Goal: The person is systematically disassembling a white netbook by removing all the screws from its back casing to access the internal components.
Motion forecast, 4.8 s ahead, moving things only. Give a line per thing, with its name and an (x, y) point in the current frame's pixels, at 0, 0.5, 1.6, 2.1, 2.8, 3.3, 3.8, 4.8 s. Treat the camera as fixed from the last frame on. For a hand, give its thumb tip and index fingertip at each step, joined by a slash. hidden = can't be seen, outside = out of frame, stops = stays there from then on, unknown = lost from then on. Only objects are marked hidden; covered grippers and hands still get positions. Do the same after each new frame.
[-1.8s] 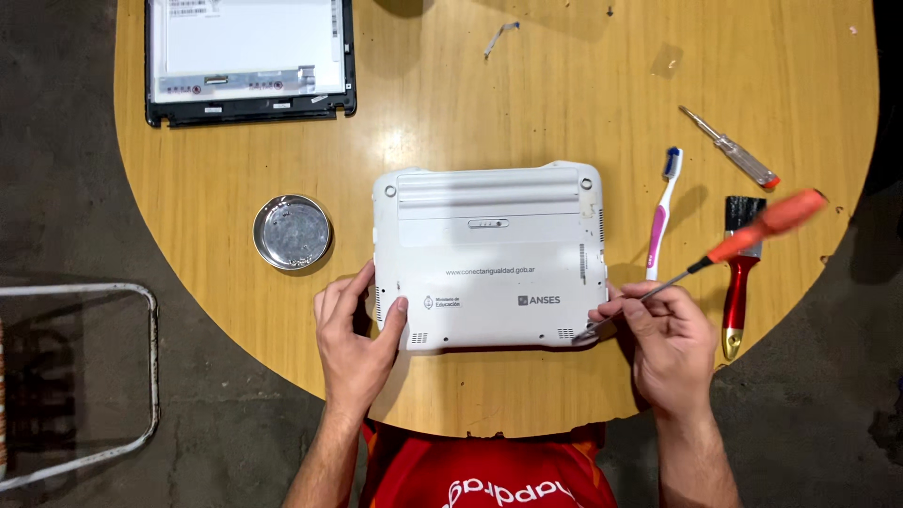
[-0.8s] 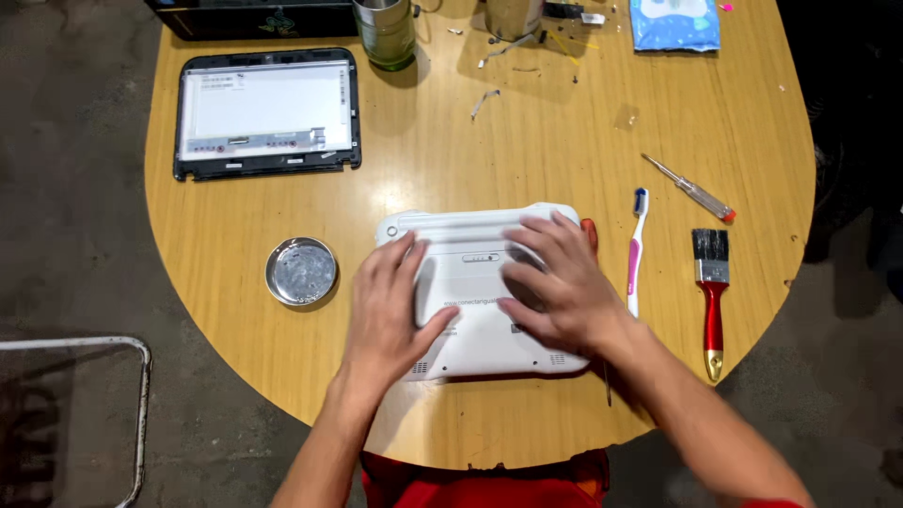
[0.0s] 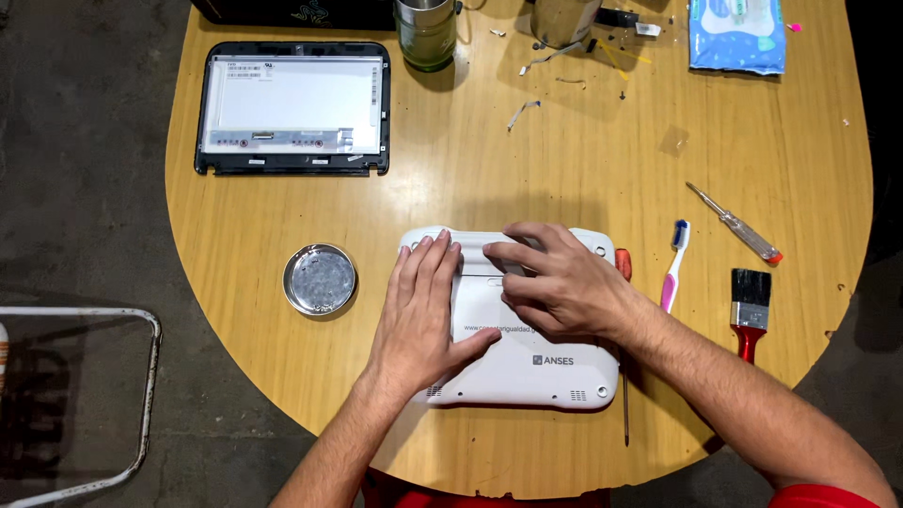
long red-handled screwdriver: (624, 343) (624, 343) (624, 343) (624, 343) (624, 343) (624, 343) (640, 348) (719, 301)
white netbook battery: (501, 254) (502, 252) (506, 239) (523, 178) (513, 97) (529, 103) stops
left hand: (501, 333)/(456, 245) (464, 286)/(454, 240) (455, 248)/(458, 225) (466, 185)/(476, 174) (461, 126)/(470, 113) (462, 312)/(463, 283) (513, 344)/(494, 281) (508, 361)/(489, 301)
right hand: (501, 299)/(516, 293) (546, 282)/(542, 260) (547, 252)/(559, 230) (569, 195)/(572, 184) (561, 123)/(562, 119) (576, 319)/(582, 300) (624, 310)/(639, 276) (718, 304)/(767, 252)

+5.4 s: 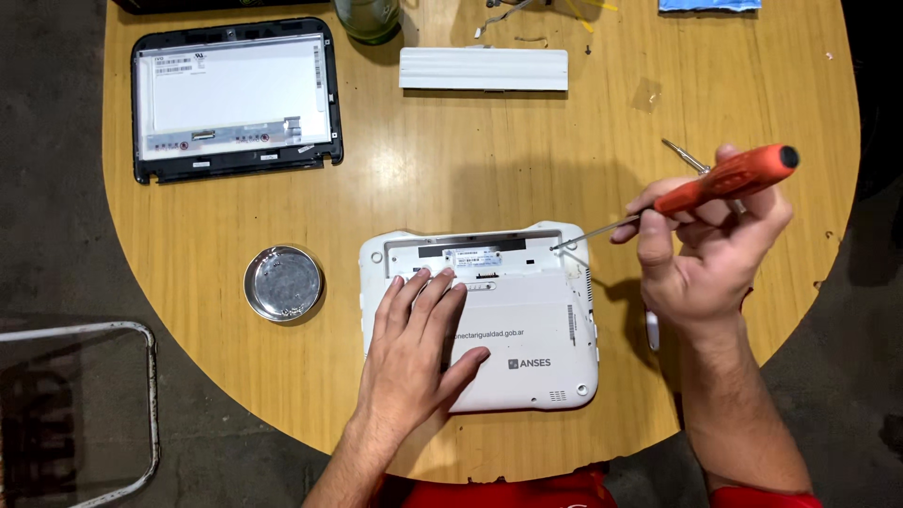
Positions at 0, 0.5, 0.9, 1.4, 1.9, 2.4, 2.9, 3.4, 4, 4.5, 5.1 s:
long red-handled screwdriver: (660, 207) (643, 213) (617, 207) (622, 217) (608, 207) (593, 204) (591, 208) (601, 207) (716, 160) (698, 171) (813, 172)
tiny dark screw: (552, 248) (552, 248) hidden hidden hidden hidden hidden hidden (556, 266) (542, 280) (453, 278)
left hand: (485, 349)/(459, 290) (485, 348)/(460, 289) (594, 241)/(592, 160) (712, 215)/(646, 208) (613, 236)/(627, 221) (612, 232)/(597, 221) (608, 242)/(608, 229) (601, 238)/(616, 224) (538, 236)/(544, 242) (534, 290)/(547, 282) (458, 285)/(451, 283)
right hand: (657, 214)/(725, 171) (636, 218)/(697, 179) (595, 226)/(642, 188) (583, 237)/(601, 211) (587, 227)/(603, 223) (578, 227)/(586, 238) (572, 255)/(572, 241) (587, 237)/(571, 240) (650, 210)/(628, 204) (641, 219)/(619, 213) (722, 195)/(709, 190)

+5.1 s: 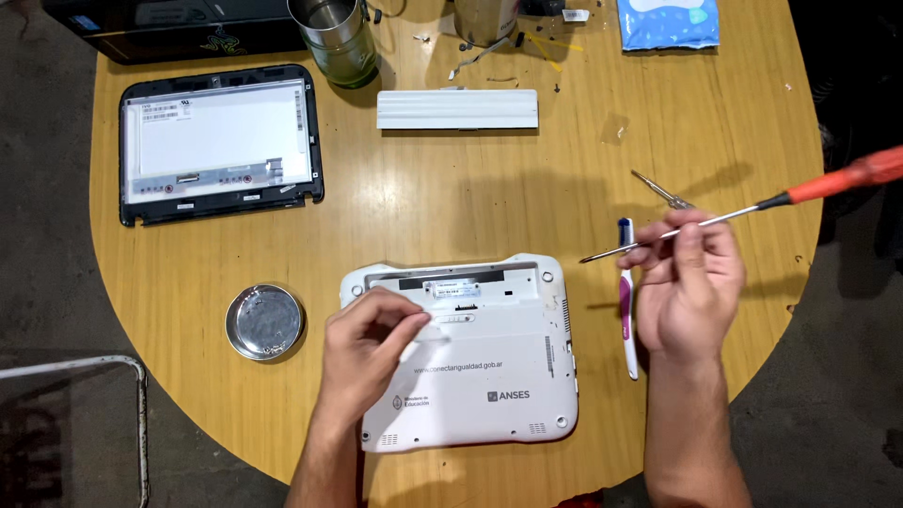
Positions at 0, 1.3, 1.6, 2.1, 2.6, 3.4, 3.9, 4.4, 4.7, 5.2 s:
long red-handled screwdriver: (769, 203) (575, 210) (556, 236) (377, 240) (364, 254) (345, 263) (344, 272) (322, 275) (346, 270) (353, 262)
left hand: (432, 322)/(424, 321) (244, 353)/(238, 340) (284, 361)/(290, 350) (301, 368)/(295, 347) (297, 314)/(276, 269) (351, 255)/(313, 262) (356, 289)/(358, 280) (386, 276)/(347, 285) (384, 275)/(363, 268) (368, 278)/(345, 274)
right hand: (682, 229)/(670, 223) (540, 259)/(527, 261) (482, 268)/(474, 266) (358, 275)/(346, 264) (355, 282)/(351, 273) (350, 278)/(359, 290) (348, 292)/(347, 278) (343, 297)/(356, 283) (364, 279)/(374, 271) (348, 299)/(348, 289)

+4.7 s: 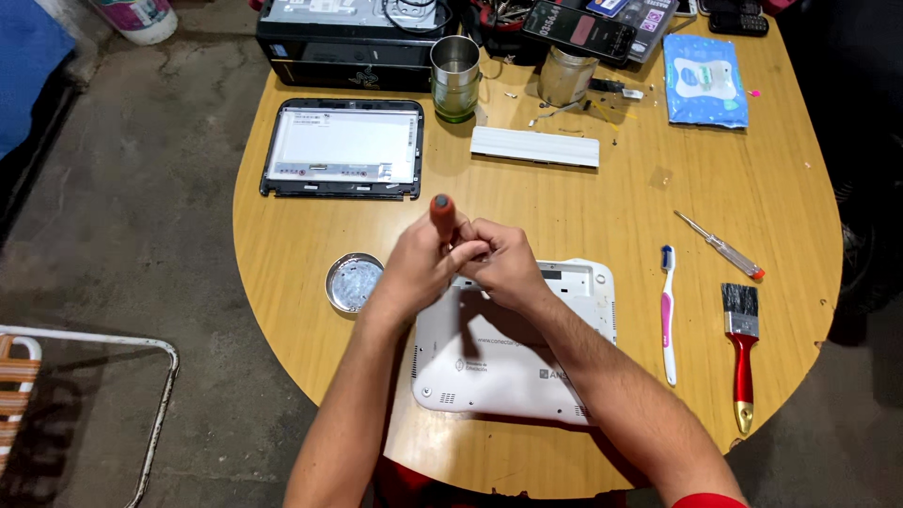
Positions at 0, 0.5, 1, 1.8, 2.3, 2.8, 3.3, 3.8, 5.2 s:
long red-handled screwdriver: (446, 243) (458, 232) (464, 213) (508, 172) (506, 174) (496, 181) (536, 200) (517, 226) (501, 234)
tiny dark screw: hidden hidden (453, 273) (451, 277) (437, 282) hidden hidden hidden hidden
left hand: (482, 244)/(465, 238) (470, 243)/(454, 236) (443, 232)/(436, 208) (457, 283)/(450, 279) (435, 285)/(436, 284) (354, 298)/(354, 296) (358, 308)/(353, 308) (452, 257)/(456, 235) (529, 231)/(527, 209)
right hand: (451, 259)/(462, 252) (444, 265)/(447, 255) (456, 246)/(450, 236) (483, 216)/(476, 207) (481, 218)/(474, 209) (475, 225)/(469, 216) (508, 232)/(505, 218) (499, 246)/(497, 237) (496, 254)/(488, 258)

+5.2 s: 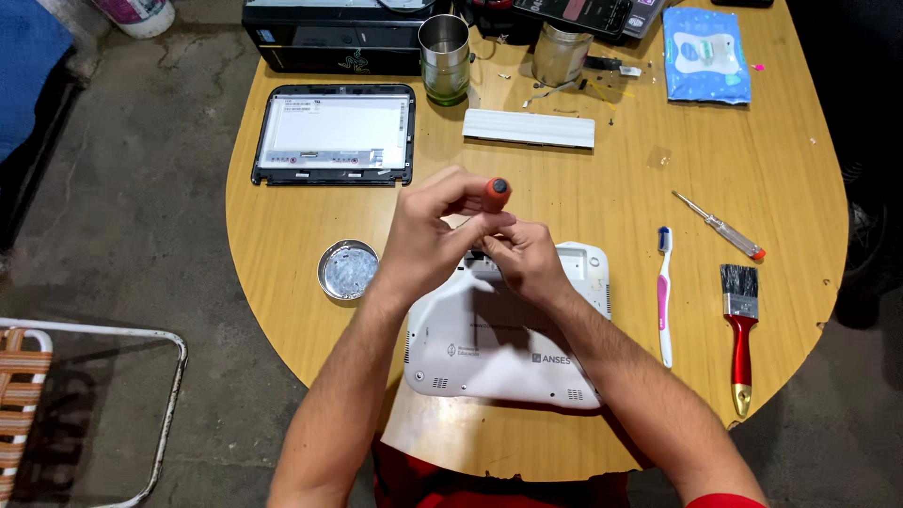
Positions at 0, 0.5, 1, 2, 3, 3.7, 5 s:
long red-handled screwdriver: (487, 216) (489, 211) (475, 218) (484, 218) (490, 200) (541, 152) (524, 164)
left hand: (510, 211)/(507, 188) (511, 179)/(474, 204) (489, 228)/(486, 222) (495, 228)/(483, 218) (480, 216)/(464, 203) (469, 262)/(467, 251) (351, 286)/(348, 286)
right hand: (486, 238)/(478, 242) (485, 235)/(489, 244) (472, 242)/(464, 236) (470, 233)/(476, 225) (474, 229)/(476, 225) (499, 207)/(496, 200) (486, 223)/(485, 213)

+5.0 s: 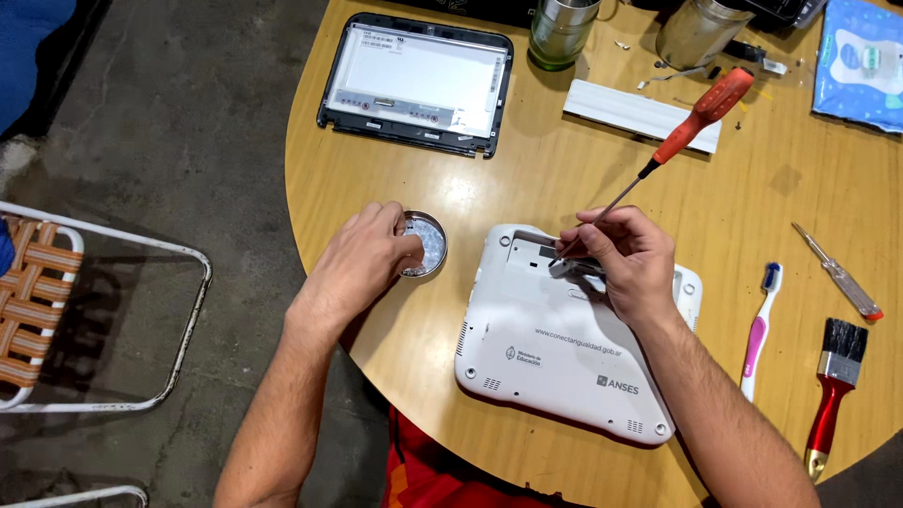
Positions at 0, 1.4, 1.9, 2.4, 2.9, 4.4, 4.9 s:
long red-handled screwdriver: (648, 169) (683, 182) (690, 229) (723, 241) (712, 252) (703, 247) (686, 252)
left hand: (412, 264)/(409, 264) (405, 229)/(396, 225) (485, 236)/(484, 234) (628, 226)/(646, 215) (748, 258)/(801, 227) (694, 263)/(706, 256) (686, 263)/(679, 250)
right hand: (583, 228)/(583, 216) (598, 230)/(601, 218) (621, 246)/(631, 235) (660, 252)/(670, 245) (667, 260)/(660, 271) (663, 268)/(652, 264) (665, 260)/(662, 267)

